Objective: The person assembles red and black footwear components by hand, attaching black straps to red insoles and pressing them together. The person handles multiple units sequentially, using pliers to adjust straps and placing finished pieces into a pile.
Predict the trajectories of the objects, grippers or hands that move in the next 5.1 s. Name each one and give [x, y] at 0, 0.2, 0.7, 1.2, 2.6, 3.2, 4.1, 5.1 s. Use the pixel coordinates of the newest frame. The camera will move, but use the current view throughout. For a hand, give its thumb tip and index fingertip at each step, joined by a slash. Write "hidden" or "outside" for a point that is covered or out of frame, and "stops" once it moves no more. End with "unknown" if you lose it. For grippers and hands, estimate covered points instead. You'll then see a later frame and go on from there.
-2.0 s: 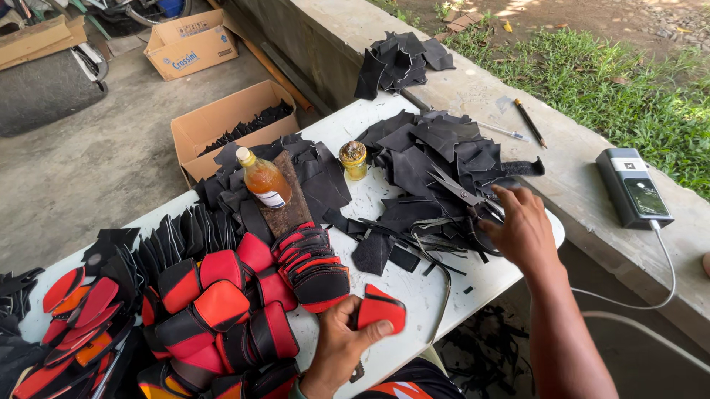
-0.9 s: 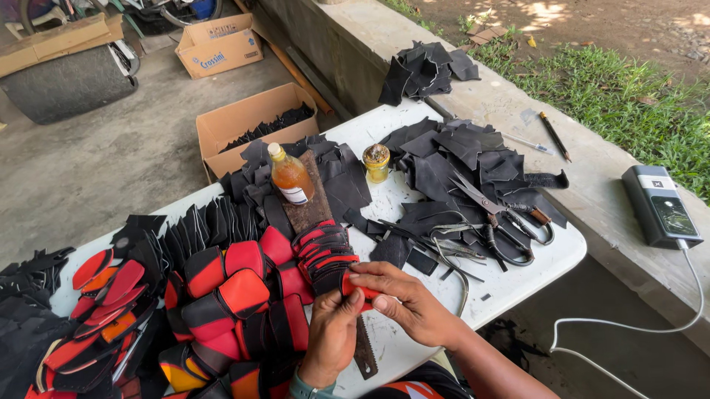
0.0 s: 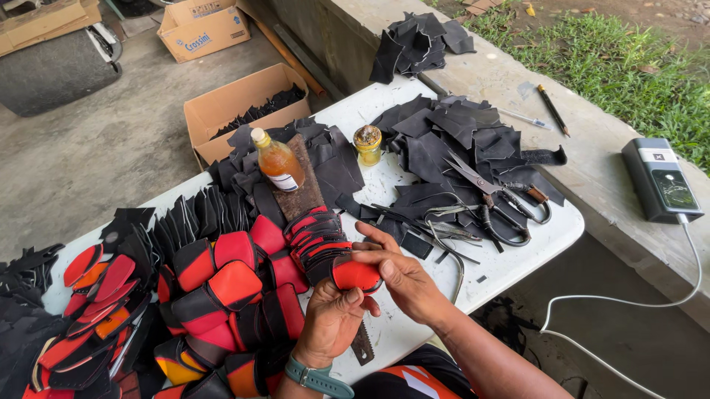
bright red and dark brown leather pouch: [356, 273] [354, 271] [355, 267] [346, 263] [334, 268] [337, 269] [348, 286] [344, 289]
left hand: [353, 289]/[363, 274] [351, 285]/[362, 267] [355, 273]/[364, 262] [353, 269]/[363, 263] [356, 292]/[357, 287] [363, 287]/[360, 277] [315, 296]/[350, 275] [367, 316]/[365, 282]
right hand: [388, 267]/[355, 260] [377, 269]/[354, 267] [381, 261]/[351, 260] [364, 261]/[344, 255] [378, 279]/[374, 272] [368, 269]/[368, 268] [379, 284]/[359, 261] [382, 267]/[346, 258]

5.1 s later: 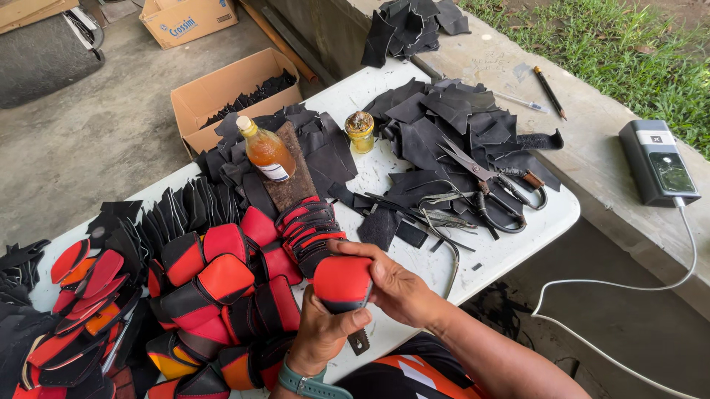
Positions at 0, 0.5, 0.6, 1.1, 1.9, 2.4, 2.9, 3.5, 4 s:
bright red and dark brown leather pouch: [343, 283] [347, 276] [351, 273] [349, 276] [344, 262] [348, 262] [343, 263] [338, 264] [335, 273]
left hand: [367, 310]/[364, 275] [362, 310]/[365, 288] [360, 310]/[364, 289] [356, 298]/[362, 279] [358, 277]/[361, 258] [334, 263]/[363, 242] [350, 285]/[353, 257] [336, 279]/[341, 256] [338, 284]/[344, 261]
right hand: [382, 260]/[345, 251] [378, 256]/[349, 247] [374, 255]/[345, 249] [380, 255]/[349, 247] [365, 263]/[347, 249] [365, 248]/[353, 238] [364, 306]/[369, 233] [357, 290]/[355, 270] [363, 292]/[362, 279]

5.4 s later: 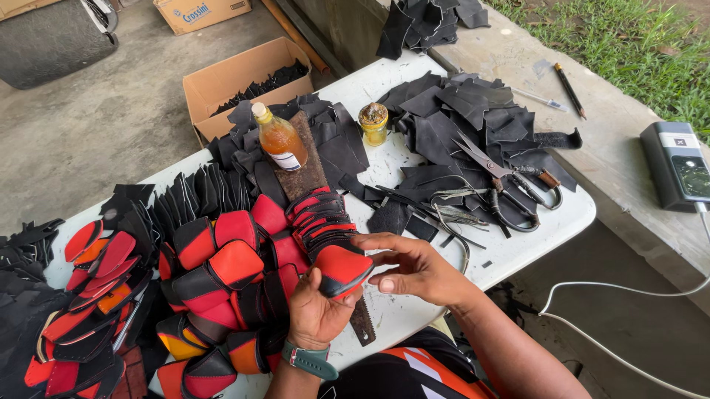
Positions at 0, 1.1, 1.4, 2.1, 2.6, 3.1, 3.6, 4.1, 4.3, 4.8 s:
bright red and dark brown leather pouch: [342, 272] [356, 268] [361, 266] [369, 284] [367, 285] [375, 281] [379, 294] [364, 280] [356, 280] [345, 278]
orange and black leather pouch: [244, 352] [244, 352] [244, 352] [244, 352] [244, 352] [244, 352] [250, 361] [256, 370] [255, 353] [270, 337]
crimson and black leather pouch: [274, 349] [274, 349] [274, 349] [274, 349] [274, 349] [274, 349] [274, 349] [292, 354] [293, 330] [308, 311]
left hand: [312, 268]/[339, 254] [350, 266]/[355, 255] [347, 253]/[367, 243] [396, 301]/[376, 283] [388, 299]/[368, 259] [398, 288]/[374, 262] [291, 360]/[243, 300] [288, 376]/[262, 352] [290, 358]/[257, 339] [300, 340]/[275, 319]
right hand: [380, 283]/[362, 247] [380, 248]/[383, 256] [383, 251]/[371, 227] [385, 309]/[372, 296] [383, 295]/[375, 282] [389, 287]/[380, 269] [379, 305]/[375, 267] [368, 285]/[364, 251] [360, 288]/[353, 246] [355, 291]/[332, 240]

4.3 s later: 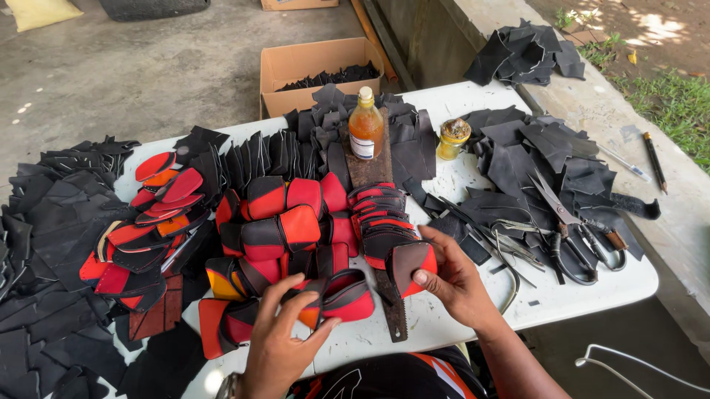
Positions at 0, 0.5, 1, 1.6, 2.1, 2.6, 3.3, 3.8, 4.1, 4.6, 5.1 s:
bright red and dark brown leather pouch: [413, 268] [409, 262] [416, 257] [445, 242] [440, 251] [410, 257] [379, 283] [311, 305] stops
orange and black leather pouch: [307, 307] [335, 294] [347, 279] [374, 274] [381, 278] [358, 264] [347, 295] [302, 312] [275, 323] stops
crimson and black leather pouch: [346, 297] [374, 281] [383, 283] [410, 265] [411, 275] [388, 265] [363, 285] hidden hidden hidden hidden
crimson stitched leather pouch with dark trim: hidden hidden hidden hidden hidden hidden hidden hidden hidden [371, 191] [381, 178]
left hand: [335, 322]/[311, 295] [355, 307]/[343, 279] [382, 306]/[350, 256] [393, 280]/[371, 241] [386, 261]/[386, 239] [382, 260]/[360, 239] [338, 280]/[341, 261] [301, 316]/[281, 277] [356, 308]/[341, 272] [401, 268]/[389, 203] [414, 249]/[383, 194]
right hand: [417, 276]/[416, 236] [416, 277]/[406, 223] [397, 294]/[423, 217] [418, 269]/[462, 205] [415, 288]/[456, 211] [405, 308]/[424, 216] [392, 288]/[383, 259] [341, 312]/[339, 292] [393, 185]/[386, 179] [382, 189]/[381, 184] [402, 173]/[400, 158]

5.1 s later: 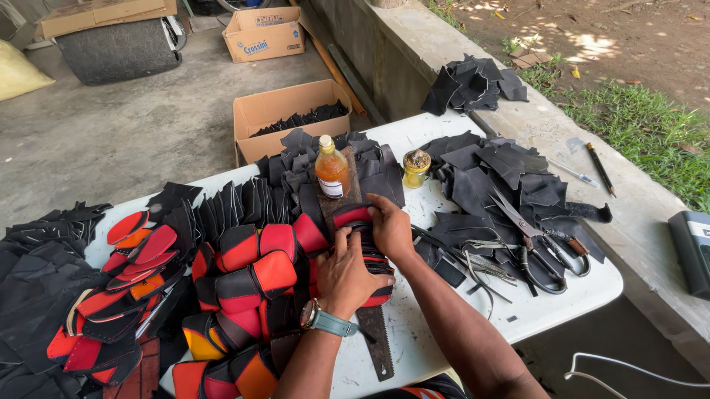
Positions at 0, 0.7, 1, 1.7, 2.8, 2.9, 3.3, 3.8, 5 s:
crimson stitched leather pouch with dark trim: [353, 215] [442, 178] [464, 175] [482, 189] [350, 273] [345, 275] [385, 305] [410, 304] [403, 293]
bottle of amber liquid: [332, 171] [332, 171] [361, 168] [445, 184] [424, 188] stops
left hand: [391, 282]/[355, 231] [354, 157]/[318, 113] [365, 151]/[357, 130] [458, 159]/[447, 134] [370, 287]/[343, 245] [355, 279]/[322, 244] [390, 338]/[387, 272] [405, 353]/[369, 267] [403, 343]/[390, 271]
right hand: [372, 208]/[369, 194] [469, 185]/[463, 171] [490, 182]/[486, 169] [509, 203]/[510, 189] [397, 302]/[390, 298] [386, 300]/[386, 291] [394, 302]/[396, 297] [423, 292]/[418, 286] [423, 335]/[419, 293]

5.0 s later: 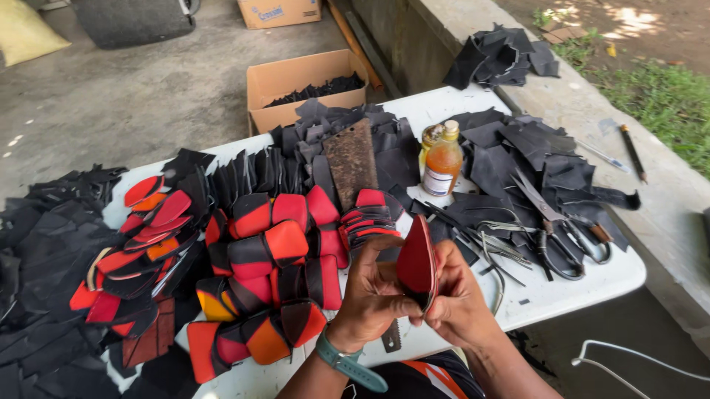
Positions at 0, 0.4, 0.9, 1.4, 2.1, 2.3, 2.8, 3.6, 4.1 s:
crimson stitched leather pouch with dark trim: [418, 264] [424, 269] [384, 273] [380, 272] [381, 267] [378, 266] [379, 267] [381, 273] [386, 276]
left hand: [416, 312]/[406, 242] [410, 314]/[421, 258] [383, 287]/[388, 233] [381, 286]/[385, 244] [389, 279]/[375, 250] [380, 275]/[372, 246] [381, 279]/[371, 250] [374, 268]/[379, 241] [384, 270]/[384, 245]
right hand: [437, 306]/[434, 266] [442, 307]/[423, 237] [402, 277]/[401, 261] [397, 290]/[399, 259] [390, 282]/[403, 251] [394, 281]/[399, 253] [390, 281]/[397, 254] [393, 278]/[395, 258] [393, 279]/[399, 261]

